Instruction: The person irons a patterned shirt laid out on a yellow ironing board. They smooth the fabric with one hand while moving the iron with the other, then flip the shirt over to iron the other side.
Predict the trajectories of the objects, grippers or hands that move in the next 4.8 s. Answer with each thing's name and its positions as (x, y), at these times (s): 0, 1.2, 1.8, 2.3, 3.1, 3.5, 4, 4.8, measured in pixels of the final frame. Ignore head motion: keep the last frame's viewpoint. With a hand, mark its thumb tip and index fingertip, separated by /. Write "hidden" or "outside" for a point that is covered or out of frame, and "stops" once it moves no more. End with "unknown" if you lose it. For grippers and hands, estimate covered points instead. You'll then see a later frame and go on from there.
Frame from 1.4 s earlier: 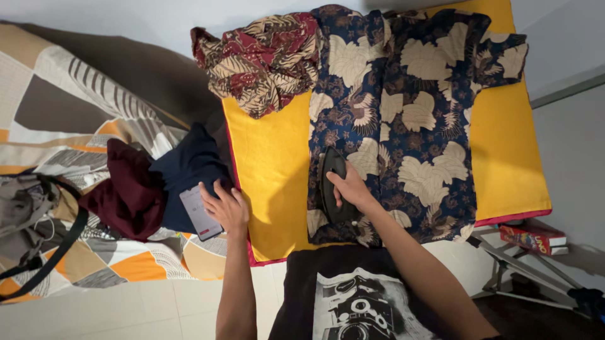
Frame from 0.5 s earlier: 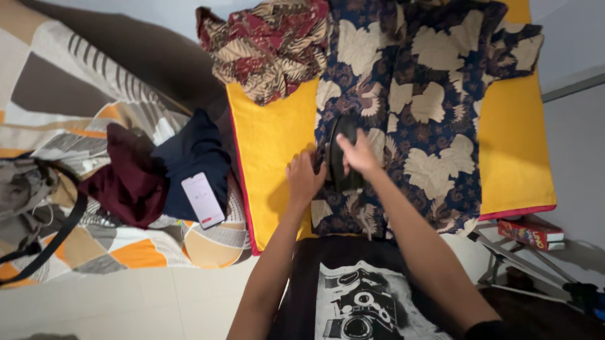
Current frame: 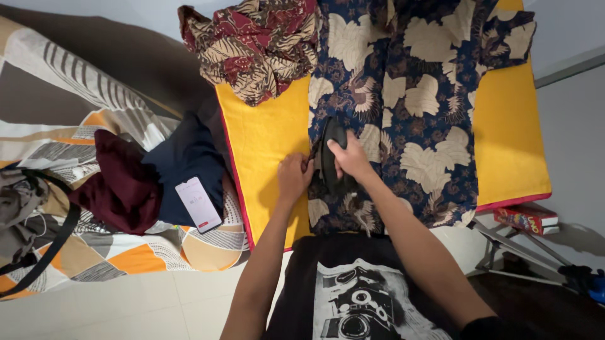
black clothes iron: (336, 157) (330, 178) (333, 196) (339, 168) (425, 196) (554, 164) (556, 160) (563, 167)
left hand: (312, 161)/(305, 164) (308, 164)/(302, 167) (305, 166)/(303, 166) (308, 167)/(304, 167) (307, 169)/(303, 172) (311, 170)/(305, 175) (311, 186)/(303, 186) (309, 214)/(309, 210)
right hand: (330, 141)/(336, 142) (320, 174)/(324, 154) (322, 198)/(326, 171) (328, 163)/(329, 141) (390, 191)/(389, 170) (520, 149)/(537, 147) (527, 141)/(538, 142) (452, 201)/(470, 201)

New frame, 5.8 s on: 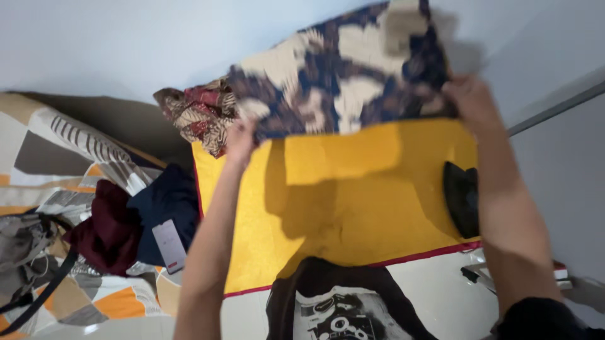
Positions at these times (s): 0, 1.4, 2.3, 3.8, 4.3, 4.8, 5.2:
navy and cream patterned shirt: (340, 83) (338, 123) stops
left hand: (254, 113)/(258, 120) (330, 185)/(332, 179) (329, 177)/(327, 170) (328, 191)/(334, 174) (276, 196)/(279, 188) (332, 198)/(341, 182) (303, 203)/(310, 188)
right hand: (447, 90)/(443, 86) (351, 172)/(353, 171) (354, 182)/(350, 176) (345, 199)/(344, 194) (370, 196)/(367, 178) (358, 172)/(362, 170) (344, 202)/(339, 184)

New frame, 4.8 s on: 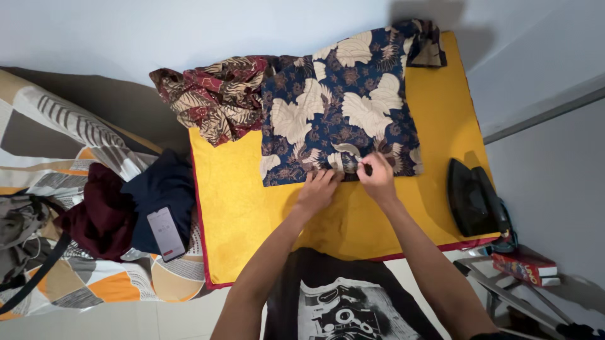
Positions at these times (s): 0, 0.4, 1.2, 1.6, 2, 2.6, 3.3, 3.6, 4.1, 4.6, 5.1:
black clothes iron: (474, 198) (474, 198) (470, 198) (432, 161) (370, 160) (423, 165) (415, 155) (377, 156) (371, 154) (368, 157) (368, 165)
left hand: (331, 190)/(340, 174) (300, 195)/(308, 179) (332, 195)/(340, 175) (332, 196)/(339, 176) (331, 199)/(338, 177) stops
right hand: (359, 164)/(363, 163) (343, 195)/(338, 176) (464, 175)/(487, 178) (425, 148)/(443, 144) (349, 166)/(358, 150) (418, 160)/(438, 155) (411, 158)/(429, 147) (370, 165)/(383, 151) (365, 163)/(379, 150) (362, 168)/(376, 154) (361, 171)/(375, 159)

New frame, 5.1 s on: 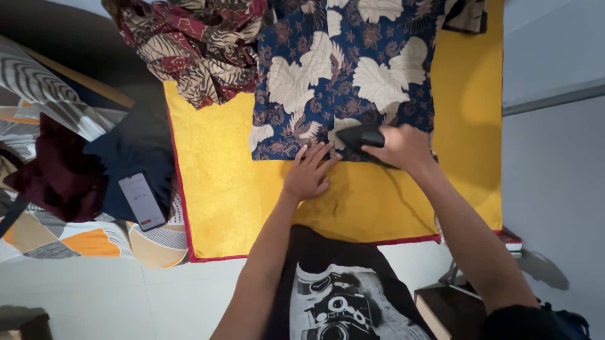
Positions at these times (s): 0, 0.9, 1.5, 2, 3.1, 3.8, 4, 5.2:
black clothes iron: (375, 144) (366, 117) (407, 140) (394, 139) (390, 127) (433, 146) (417, 142) (432, 146)
right hand: (366, 148)/(383, 135) (355, 111)/(376, 104) (396, 134)/(418, 128) (382, 136)/(403, 128) (381, 124)/(395, 109) (425, 137)/(446, 130) (405, 141)/(423, 130) (425, 132)/(450, 131)

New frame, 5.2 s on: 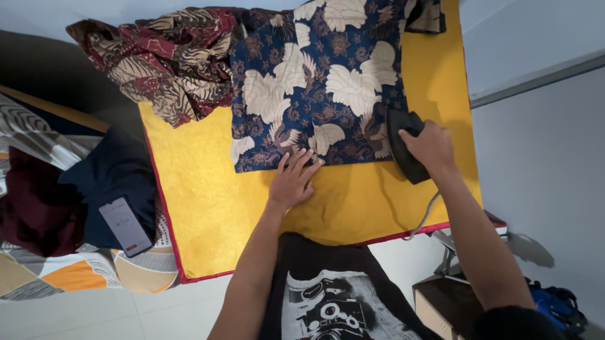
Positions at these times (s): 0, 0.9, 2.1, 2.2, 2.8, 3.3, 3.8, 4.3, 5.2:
black clothes iron: (409, 144) (351, 143) (345, 134) (347, 137) (308, 138) (279, 139) (267, 140) (263, 130) (287, 129)
left hand: (311, 182)/(320, 161) (310, 183)/(318, 161) (241, 155)/(222, 145) (240, 152)/(225, 145) (230, 148)/(227, 150) (236, 153)/(232, 158) (269, 137)/(253, 134) (264, 116)/(248, 109) (289, 113)/(273, 113)
right hand: (401, 132)/(424, 129) (345, 149)/(354, 135) (335, 136)/(344, 119) (333, 139)/(343, 124) (289, 127)/(307, 137) (264, 113)/(267, 130) (318, 131)/(321, 115) (361, 150)/(369, 129) (360, 151)/(368, 131)

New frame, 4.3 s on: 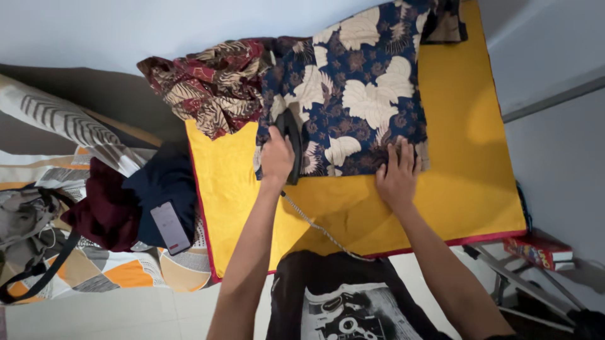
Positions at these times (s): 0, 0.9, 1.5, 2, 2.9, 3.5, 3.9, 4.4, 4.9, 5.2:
black clothes iron: (287, 148) (310, 147) (314, 150) (316, 141) (312, 151) (312, 146) (314, 155) (314, 161) (312, 149) (313, 159)
left hand: (288, 136)/(274, 130) (311, 132)/(297, 133) (316, 139)/(312, 144) (318, 121)/(310, 131) (310, 136)/(309, 141) (312, 128)/(312, 135) (313, 140)/(313, 146) (312, 144)/(313, 148) (313, 130)/(313, 140) (314, 143)/(313, 148)

